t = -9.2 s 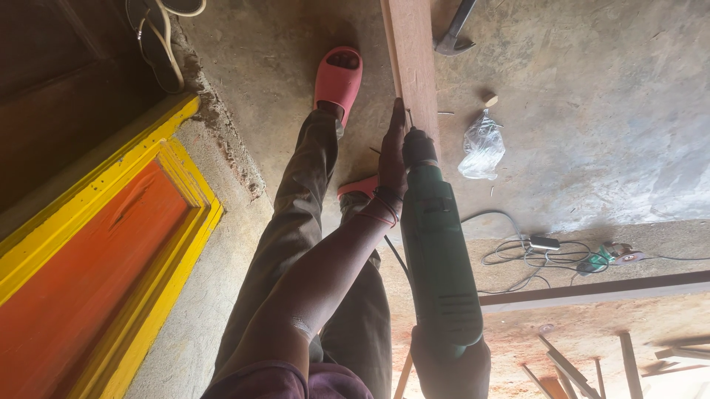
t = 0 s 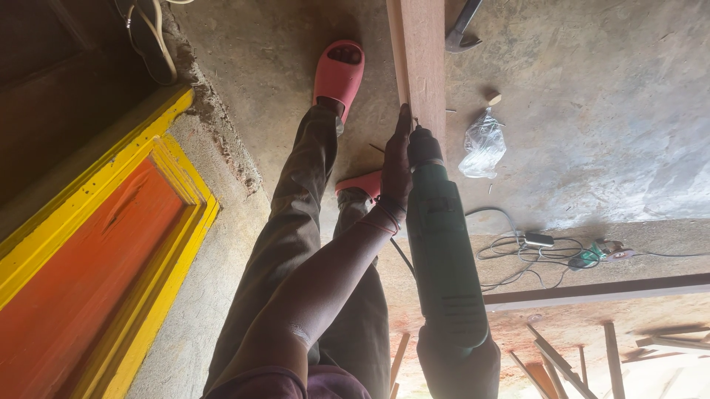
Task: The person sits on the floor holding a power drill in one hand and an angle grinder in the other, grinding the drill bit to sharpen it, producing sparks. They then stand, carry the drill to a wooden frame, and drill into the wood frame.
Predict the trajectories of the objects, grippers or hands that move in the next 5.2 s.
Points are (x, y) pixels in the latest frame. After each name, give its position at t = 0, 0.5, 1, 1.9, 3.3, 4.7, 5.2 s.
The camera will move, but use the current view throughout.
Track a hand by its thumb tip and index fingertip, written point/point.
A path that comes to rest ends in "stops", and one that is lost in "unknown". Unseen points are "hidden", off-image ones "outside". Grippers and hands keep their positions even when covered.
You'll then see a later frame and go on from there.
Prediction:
green corded power drill: hidden hidden hidden (445, 244) (445, 264) outside (424, 297)
left hand: (427, 144)/(405, 106) (410, 136)/(406, 107) (424, 142)/(408, 108) (421, 139)/(410, 107) (429, 149)/(410, 111) (379, 197)/(359, 196) (433, 304)/(446, 297)

